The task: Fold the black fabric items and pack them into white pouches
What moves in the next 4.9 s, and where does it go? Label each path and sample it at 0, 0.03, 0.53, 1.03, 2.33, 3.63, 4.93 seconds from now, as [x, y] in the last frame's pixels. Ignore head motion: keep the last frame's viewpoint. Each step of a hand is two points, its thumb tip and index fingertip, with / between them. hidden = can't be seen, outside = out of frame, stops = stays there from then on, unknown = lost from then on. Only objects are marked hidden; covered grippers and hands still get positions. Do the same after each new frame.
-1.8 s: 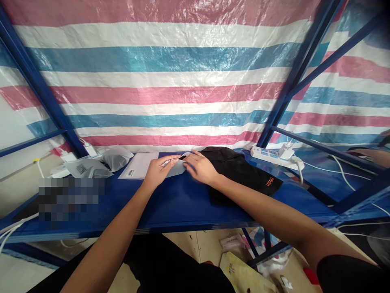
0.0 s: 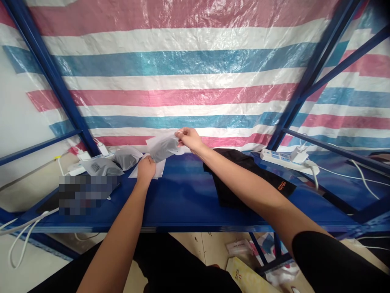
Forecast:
translucent white pouch: [163, 146] [160, 147] [117, 139] [118, 154] stops
black balaclava with orange logo: [250, 175] [250, 175] [250, 175] [250, 175] [204, 186] [191, 188] [179, 195]
left hand: [151, 157]/[154, 159] [151, 157]/[154, 159] [162, 163]/[161, 158] [165, 165]/[162, 160] [163, 162]/[163, 160] [234, 203]/[238, 201] [164, 199]/[165, 204]
right hand: [172, 132]/[178, 134] [168, 131]/[174, 133] [125, 127]/[129, 129] [133, 143]/[139, 146] [197, 153]/[194, 152] [208, 162]/[212, 160] [162, 157]/[164, 157]

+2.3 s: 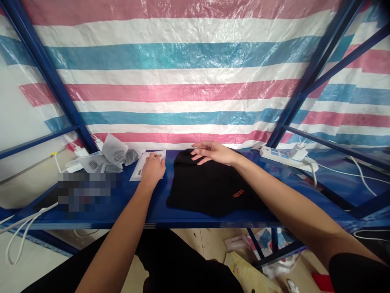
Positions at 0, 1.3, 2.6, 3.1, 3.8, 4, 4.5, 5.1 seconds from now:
black balaclava with orange logo: [204, 183] [191, 185] [179, 191] [185, 194] [189, 190] [190, 177] [187, 168] [190, 171]
left hand: [163, 159]/[162, 157] [234, 200]/[238, 198] [164, 196]/[165, 201] [191, 239]/[187, 196] [171, 218]/[184, 209] [173, 180]/[176, 169] [179, 154]/[179, 148] [192, 170]/[190, 159]
right hand: [197, 150]/[194, 149] [208, 159]/[212, 157] [162, 154]/[164, 153] [178, 173]/[175, 162] [216, 210]/[203, 208] [206, 176]/[205, 182] [189, 157]/[194, 164] [189, 179]/[184, 159]

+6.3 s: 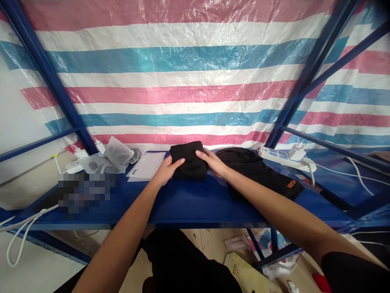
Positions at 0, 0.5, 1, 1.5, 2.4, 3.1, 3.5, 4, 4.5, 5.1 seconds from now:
right hand: [197, 152]/[195, 151] [195, 165]/[194, 151] [194, 169]/[186, 167] [195, 167]/[188, 161] [194, 167]/[189, 162] [193, 173]/[189, 164] [193, 164]/[192, 164] [194, 164]/[192, 162] [193, 167]/[194, 168] [193, 171]/[190, 163]

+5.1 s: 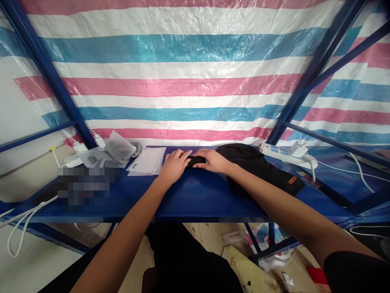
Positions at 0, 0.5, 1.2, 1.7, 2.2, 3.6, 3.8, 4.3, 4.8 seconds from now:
black balaclava with orange logo: [194, 161] [196, 165] [193, 158] [199, 148] [193, 147] [194, 147] [191, 147] [190, 151] [192, 153]
translucent white pouch with logo: hidden hidden [147, 161] [144, 159] [150, 158] [173, 138] [172, 143] [175, 150] [175, 154]
left hand: [188, 160]/[191, 155] [192, 174]/[192, 161] [182, 164]/[186, 151] [156, 157]/[156, 159] [167, 155]/[171, 151] [178, 156]/[182, 138] [180, 157]/[185, 137] [185, 169]/[185, 138] [187, 164]/[186, 144]
right hand: [194, 166]/[191, 158] [193, 171]/[190, 161] [194, 165]/[191, 153] [200, 152]/[202, 143] [199, 151]/[200, 143] [197, 152]/[200, 140] [199, 156]/[191, 147] [194, 158]/[189, 150] [193, 158]/[194, 148]

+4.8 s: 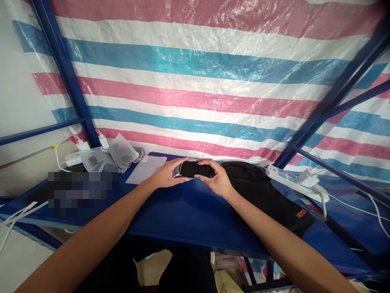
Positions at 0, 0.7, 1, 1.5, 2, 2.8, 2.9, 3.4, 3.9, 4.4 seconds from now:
black balaclava with orange logo: [196, 169] [197, 171] [193, 171] [194, 169] [195, 166] [199, 161] [199, 161] hidden hidden hidden
translucent white pouch with logo: [178, 169] [182, 171] [181, 171] [187, 168] [183, 165] [188, 150] [188, 150] [196, 148] [202, 155] [202, 160]
left hand: [189, 180]/[190, 158] [189, 181]/[192, 165] [189, 182]/[191, 163] [190, 177]/[196, 164] [189, 177]/[190, 151] [190, 167]/[190, 161] [192, 168]/[193, 163] [194, 165]/[194, 164] [195, 166]/[197, 170] [196, 168]/[196, 180]
right hand: [196, 176]/[199, 165] [194, 180]/[194, 165] [199, 175]/[196, 166] [203, 174]/[197, 173] [200, 170]/[202, 168] [200, 166]/[206, 164] [200, 166]/[206, 165] [197, 166]/[198, 168] [195, 169]/[195, 179] [194, 171]/[192, 180]

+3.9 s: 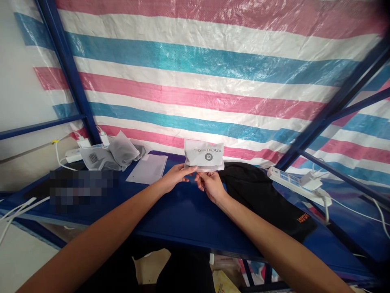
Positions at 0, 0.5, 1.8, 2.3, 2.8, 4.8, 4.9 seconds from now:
translucent white pouch with logo: [204, 155] [204, 160] [187, 165] [184, 168] [192, 167] stops
left hand: [196, 166]/[198, 170] [198, 168]/[197, 180] [170, 155]/[165, 161] [198, 175]/[202, 168] [188, 164]/[190, 164] unknown
right hand: [196, 169]/[196, 180] [195, 171]/[193, 180] [208, 166]/[207, 166] [203, 173]/[199, 172] [207, 167]/[205, 169] [211, 163]/[211, 166] [211, 163]/[211, 166]

